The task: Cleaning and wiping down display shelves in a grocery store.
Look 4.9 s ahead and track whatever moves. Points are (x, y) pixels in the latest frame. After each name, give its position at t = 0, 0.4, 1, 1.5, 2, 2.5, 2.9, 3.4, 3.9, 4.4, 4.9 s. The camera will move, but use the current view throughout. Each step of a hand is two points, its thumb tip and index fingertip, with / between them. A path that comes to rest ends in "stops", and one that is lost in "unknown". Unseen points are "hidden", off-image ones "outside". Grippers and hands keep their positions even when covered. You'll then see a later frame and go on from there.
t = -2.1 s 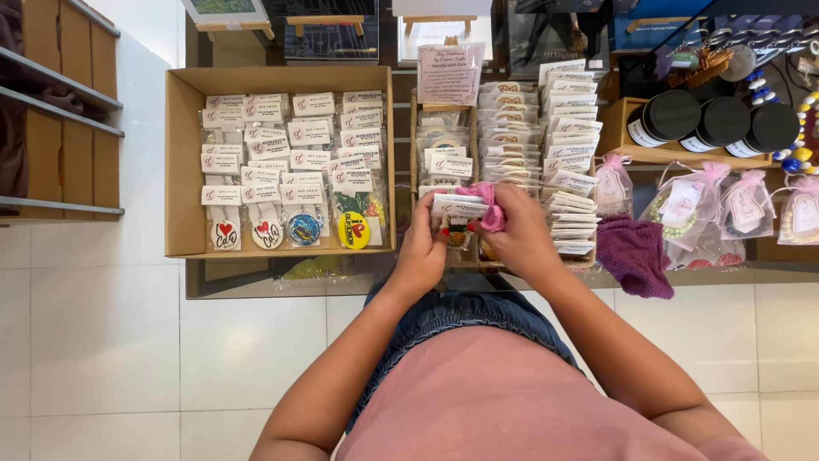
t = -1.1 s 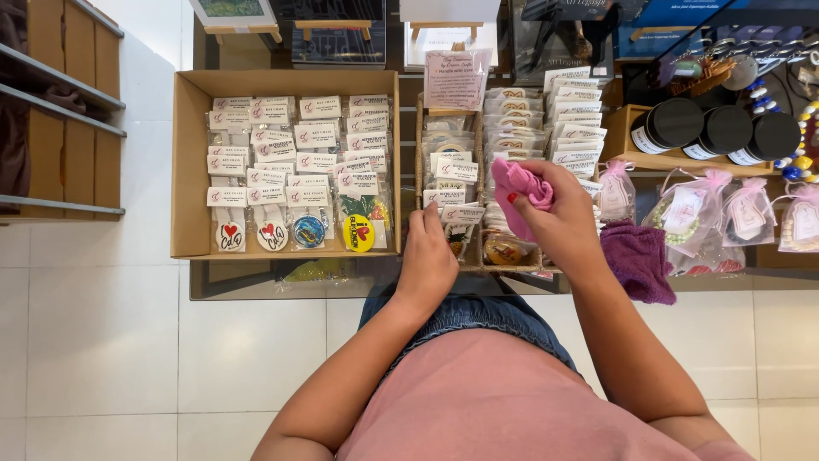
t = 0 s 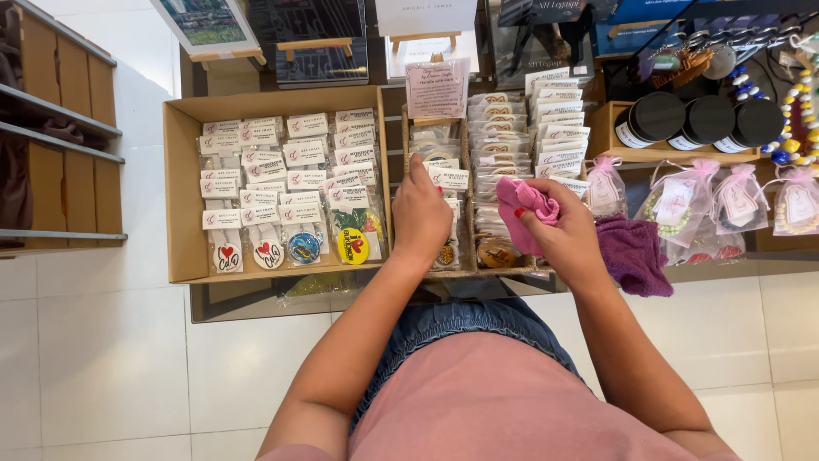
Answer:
pink cloth: (523, 210) (522, 212) (533, 211) (569, 212) (574, 219) (573, 223) (576, 226) (572, 231) (587, 236) (596, 237) (598, 241)
left hand: (430, 194)/(414, 155) (430, 194)/(435, 168) (426, 193)/(431, 183) (434, 194)/(439, 189) (423, 192)/(428, 194) (449, 188)/(459, 163) (458, 198)/(452, 169) (477, 230)/(481, 201) (496, 251)/(500, 234) (492, 264)/(505, 239) (481, 256)/(500, 243)
right hand: (520, 215)/(523, 188) (520, 217)/(524, 190) (531, 215)/(534, 188) (568, 214)/(571, 189) (572, 222)/(575, 199) (573, 225)/(573, 201) (577, 227)/(577, 202) (574, 235)/(570, 209) (589, 239)/(582, 213) (599, 240)/(594, 216) (600, 243)/(595, 220)

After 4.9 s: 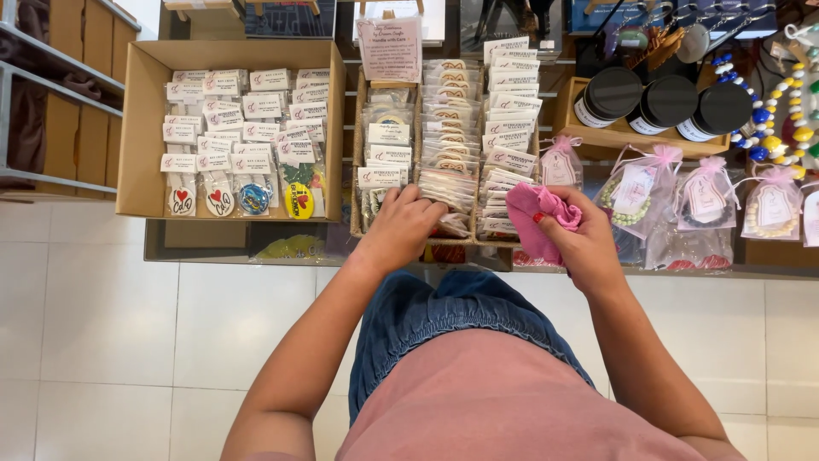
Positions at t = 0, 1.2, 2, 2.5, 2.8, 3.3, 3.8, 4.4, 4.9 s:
pink cloth: (537, 218) (465, 163) (506, 181) (538, 166) (505, 200) (464, 167) (502, 163) (524, 194) (530, 207)
stack of yellow mango souvenir packets: (450, 224) (438, 186) (463, 187) (463, 184) (468, 180) (439, 183) (459, 194) (482, 189) (485, 187)
left hand: (423, 224)/(442, 213) (435, 164)/(454, 151) (446, 177)/(461, 151) (437, 178)/(448, 158) (456, 180)/(449, 136) (435, 175)/(454, 162) (436, 183)/(454, 165) (444, 191)/(458, 170) (437, 192)/(453, 169)
right hand: (538, 220)/(537, 196) (465, 213)/(450, 171) (493, 186)/(496, 158) (525, 160)/(534, 136) (509, 164)/(495, 153) (467, 216)/(454, 188) (495, 180)/(498, 143) (507, 179)/(506, 154) (522, 175)/(517, 159)

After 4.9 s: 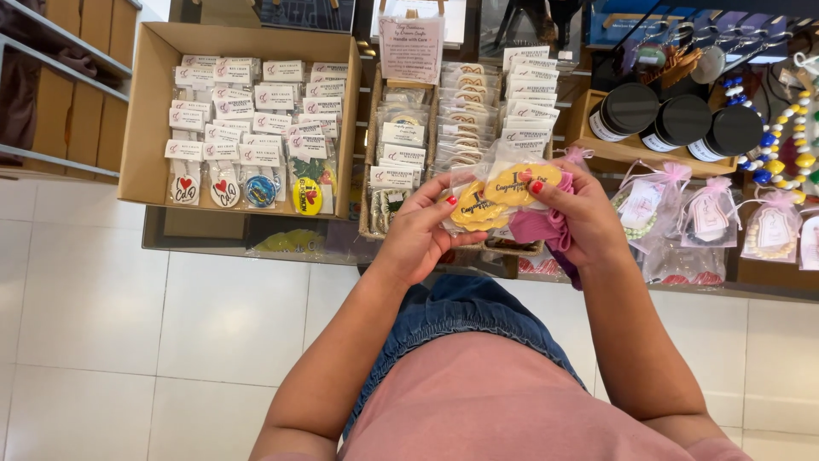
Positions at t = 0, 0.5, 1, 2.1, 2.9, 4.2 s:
pink cloth: (543, 218) (520, 204) (514, 216) (490, 232) (567, 227) (568, 229)
stack of yellow mango souvenir packets: (496, 195) (482, 207) (472, 207) (457, 237) (467, 229) (460, 229)
left hand: (451, 198)/(468, 175) (474, 214)/(476, 186) (464, 216)/(468, 179) (444, 244)/(453, 225) (445, 221)/(459, 211) (432, 219)/(440, 219)
right hand: (537, 185)/(532, 169) (495, 212)/(502, 185) (502, 202)/(495, 181) (483, 254)/(486, 225) (562, 231)/(572, 204) (568, 229)/(577, 202)

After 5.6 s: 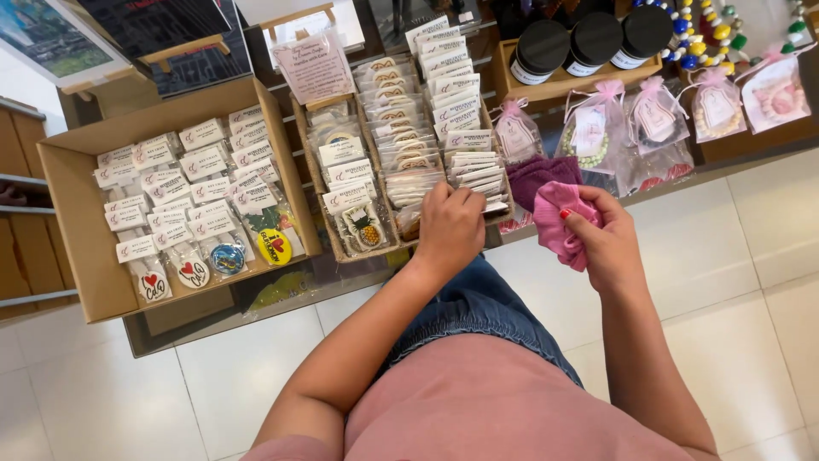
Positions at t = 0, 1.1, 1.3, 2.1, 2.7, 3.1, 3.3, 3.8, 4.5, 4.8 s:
pink cloth: (563, 220) (508, 180) (518, 162) (569, 157) (577, 157) (578, 157) (577, 156) (577, 155) (583, 149) (590, 145)
souvenir packets with white header cards: (486, 205) (486, 162) (488, 185) (489, 201) (495, 202) stops
left hand: (477, 214)/(479, 211) (485, 171)/(485, 163) (479, 180)/(478, 170) (472, 202)/(473, 194) (475, 209)/(484, 196) (477, 209)/(480, 196) (482, 211)/(481, 197) (493, 209)/(486, 196) (510, 193)/(482, 168) (507, 196)/(487, 172)
right hand: (566, 212)/(566, 189) (520, 210)/(505, 197) (532, 194)/(514, 172) (567, 156)/(562, 133) (577, 155)/(573, 132) (577, 154)/(572, 133) (575, 153)/(570, 132) (578, 152)/(570, 132) (585, 147)/(574, 126) (590, 142)/(580, 121)

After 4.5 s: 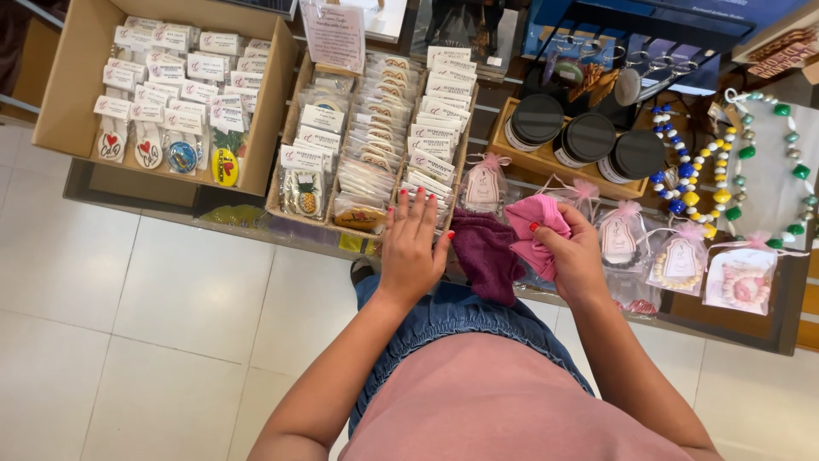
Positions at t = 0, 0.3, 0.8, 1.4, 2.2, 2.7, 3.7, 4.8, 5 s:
pink cloth: (535, 230) (540, 229) (556, 233) (499, 244) (445, 256) (467, 260) (461, 260) (492, 205) (491, 205)
dark purple cloth: (485, 255) (485, 255) (485, 255) (485, 255) (489, 257) (510, 266) (504, 260) (528, 222) (527, 221)
left hand: (447, 233)/(433, 197) (446, 235)/(439, 204) (468, 204)/(450, 158) (512, 255)/(500, 203) (473, 263)/(452, 244) (494, 246)/(496, 226) (485, 241)/(482, 222) (527, 197)/(495, 145) (528, 196)/(494, 146)
right hand: (537, 229)/(538, 206) (541, 227)/(543, 204) (557, 232)/(561, 210) (528, 284)/(518, 225) (513, 287)/(505, 274) (620, 197)/(660, 167) (630, 188)/(647, 149) stops

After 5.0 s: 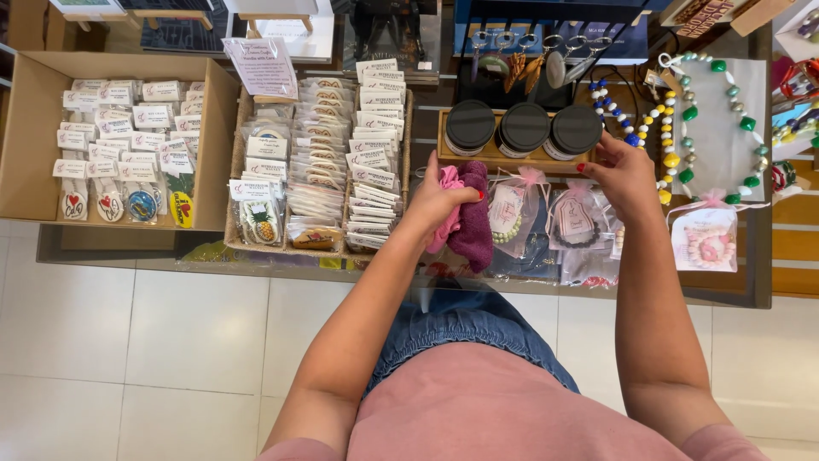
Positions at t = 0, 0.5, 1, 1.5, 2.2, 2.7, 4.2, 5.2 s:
pink cloth: (445, 207) (447, 208) (396, 282) (323, 310) (265, 329) (245, 335) (392, 270) (284, 298)
dark purple cloth: (473, 220) (475, 221) (424, 296) (351, 325) (297, 340) (278, 345) (418, 294) (342, 273)
left hand: (475, 194)/(440, 149) (476, 199)/(428, 154) (425, 280)/(427, 254) (346, 308)/(357, 281) (286, 322)/(296, 295) (265, 329)/(279, 304) (419, 281)/(421, 243) (293, 295)/(297, 254)
right hand: (581, 168)/(590, 126) (584, 170)/(592, 123) (557, 213)/(554, 204) (490, 252)/(491, 236) (439, 244)/(431, 222) (492, 237)/(490, 214) (617, 245)/(644, 219) (352, 277)/(342, 229)

